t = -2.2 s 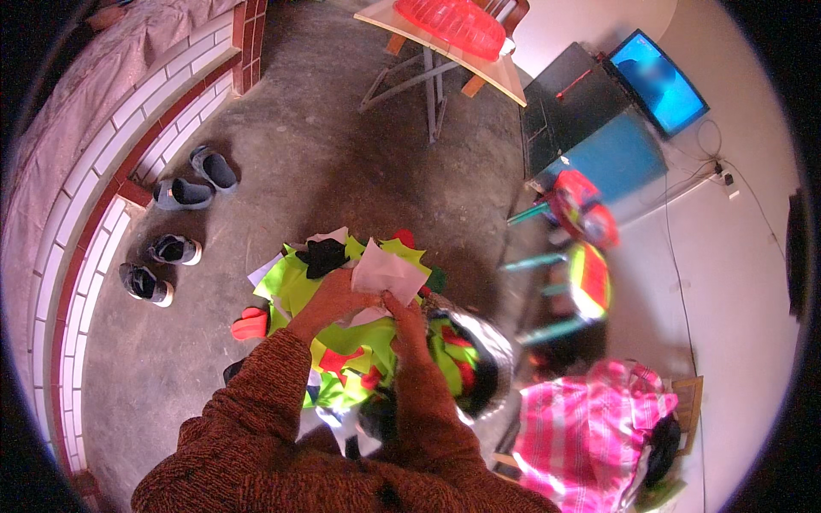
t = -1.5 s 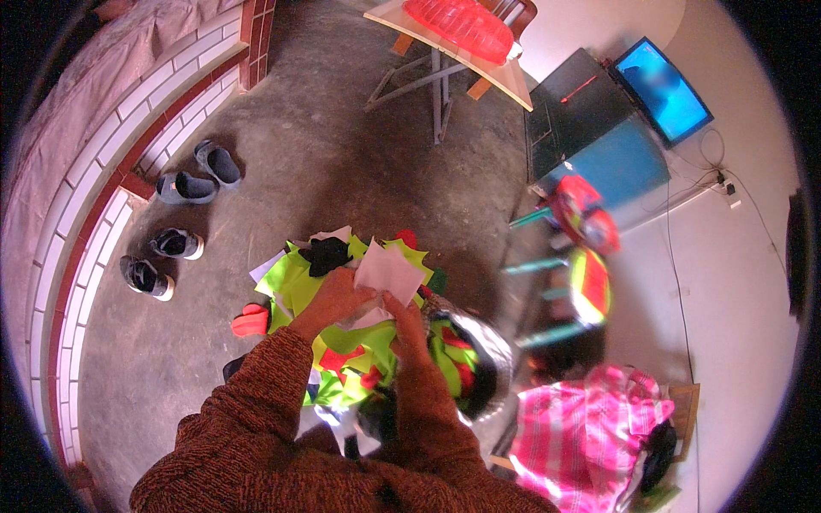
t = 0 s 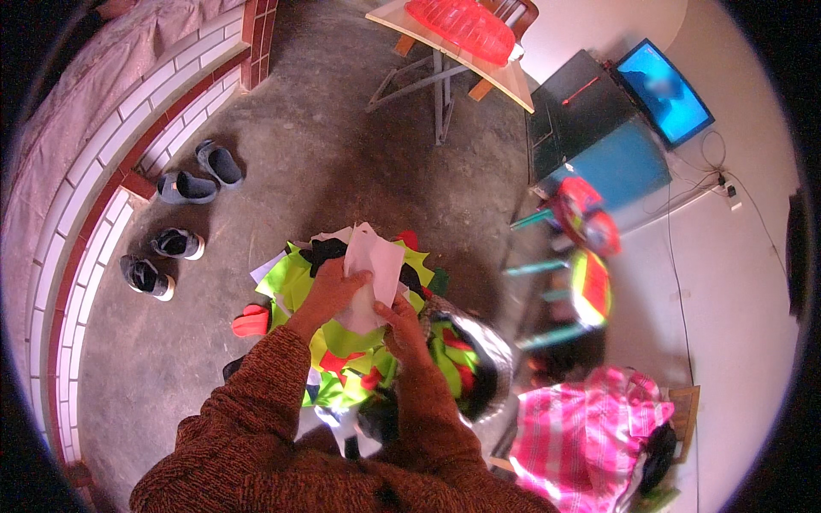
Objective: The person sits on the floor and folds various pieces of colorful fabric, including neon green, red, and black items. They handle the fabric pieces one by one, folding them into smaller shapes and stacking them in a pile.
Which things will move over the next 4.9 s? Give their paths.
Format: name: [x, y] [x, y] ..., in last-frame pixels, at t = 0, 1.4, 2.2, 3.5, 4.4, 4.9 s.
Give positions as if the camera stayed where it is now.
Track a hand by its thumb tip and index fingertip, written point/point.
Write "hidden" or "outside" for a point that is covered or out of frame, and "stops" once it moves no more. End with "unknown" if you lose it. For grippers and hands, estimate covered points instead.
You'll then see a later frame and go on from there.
pale pink fabric pieces: [373, 269] [349, 257] [350, 257] [344, 256] [339, 251] [331, 242]
neon green fabric piece: hidden [346, 329] [347, 325] [350, 323] [358, 314] [364, 306]
left hand: [368, 276]/[363, 272] [349, 254]/[348, 251] [347, 252]/[348, 251] [344, 250]/[344, 246] [339, 246]/[339, 245] [329, 238]/[327, 239]
right hand: [377, 304]/[375, 286] [363, 312]/[355, 307] [366, 305]/[358, 300] [367, 305]/[359, 305] [378, 302]/[369, 299] [388, 300]/[379, 296]

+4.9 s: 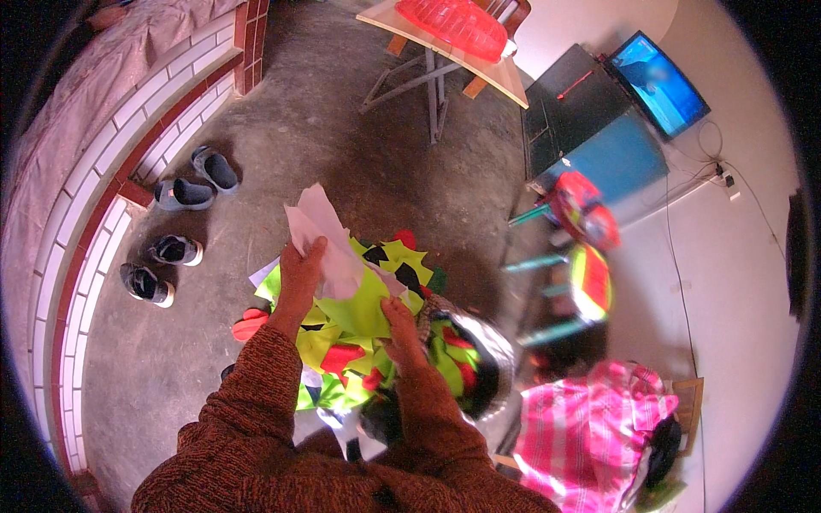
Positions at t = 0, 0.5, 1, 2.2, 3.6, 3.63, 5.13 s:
pale pink fabric pieces: [326, 244] [327, 256] [348, 259] [396, 277] hidden hidden hidden
neon green fabric piece: [362, 307] [372, 299] [399, 281] [391, 324] hidden hidden hidden
left hand: [323, 240]/[322, 241] [326, 245]/[324, 244] [348, 256]/[343, 255] [385, 308]/[396, 270] [326, 234]/[329, 229] [325, 231]/[328, 226] [387, 309]/[383, 264]
right hand: [385, 300]/[376, 297] [389, 299]/[382, 295] [397, 311]/[418, 286] [394, 296]/[396, 281] [403, 330]/[409, 311] [394, 333]/[398, 311] [407, 312]/[412, 307]

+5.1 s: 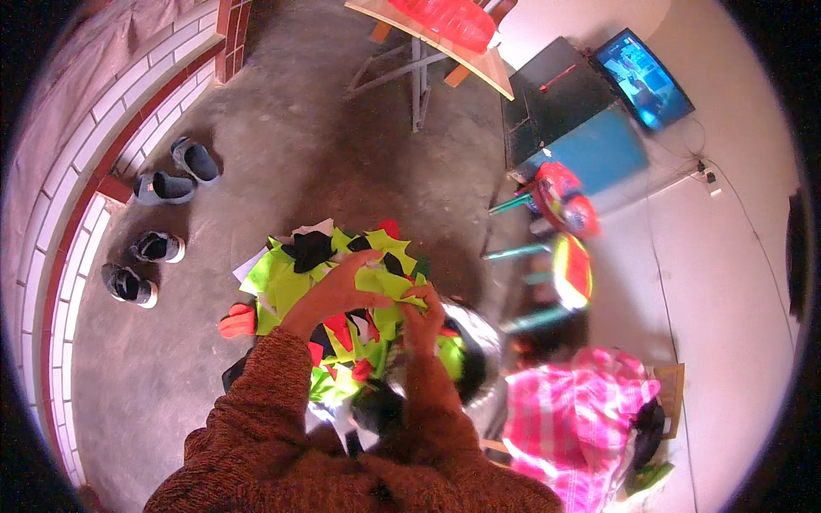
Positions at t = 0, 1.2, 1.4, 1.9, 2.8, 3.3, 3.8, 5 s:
wide neon green fabric piece: [389, 285] [390, 276] [395, 272] [399, 271] [400, 268] [396, 270] [397, 269] [395, 278]
left hand: [385, 303]/[378, 257] [368, 283]/[376, 267] [373, 281]/[378, 269] [380, 289]/[381, 274] [387, 283]/[388, 272] [376, 279]/[378, 277] [375, 279]/[380, 276] [380, 287]/[380, 279]
right hand: [402, 304]/[407, 299] [387, 300]/[402, 263] [382, 301]/[388, 273] [390, 293]/[393, 277] [397, 290]/[395, 274] [408, 289]/[401, 278] [413, 287]/[406, 276] [413, 291]/[400, 267]

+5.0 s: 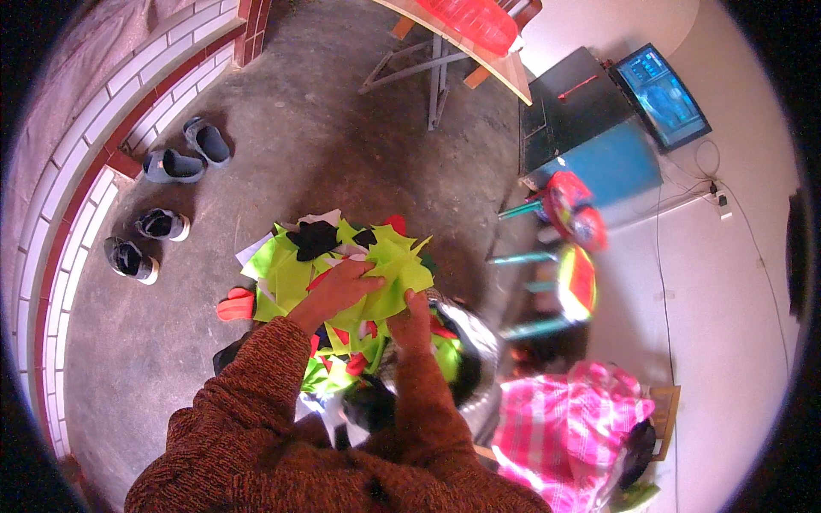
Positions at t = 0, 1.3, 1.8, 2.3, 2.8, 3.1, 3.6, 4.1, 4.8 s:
wide neon green fabric piece: [398, 274] [401, 278] [414, 276] [408, 278] [406, 278] [403, 280] [396, 284] [397, 287] [388, 286]
pointed neon green fabric piece: [364, 305] [361, 302] [358, 258] [358, 264] [358, 264] [363, 265] [375, 271] [382, 274] [374, 296]
left hand: [381, 281]/[383, 274] [377, 277]/[377, 269] [361, 251]/[357, 252] [361, 255]/[368, 251] [364, 256]/[373, 252] [369, 260]/[378, 256] [375, 273]/[379, 267] [380, 284]/[379, 276] [364, 287]/[371, 264]
right hand: [415, 289]/[404, 264] [433, 283]/[411, 266] [428, 286]/[422, 274] [417, 285]/[418, 271] [420, 284]/[415, 271] [412, 285]/[410, 271] [399, 286]/[394, 271] [384, 295]/[385, 277] [392, 288]/[396, 274]

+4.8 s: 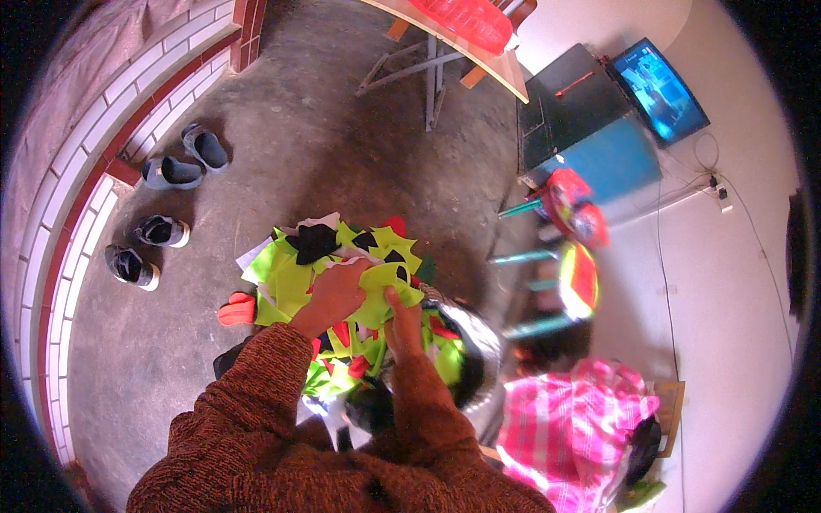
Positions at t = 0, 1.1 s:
wide neon green fabric piece: [386, 287] [434, 291]
left hand: [362, 289]/[369, 266] [360, 263]/[355, 261]
right hand: [390, 290]/[394, 276] [452, 288]/[452, 281]

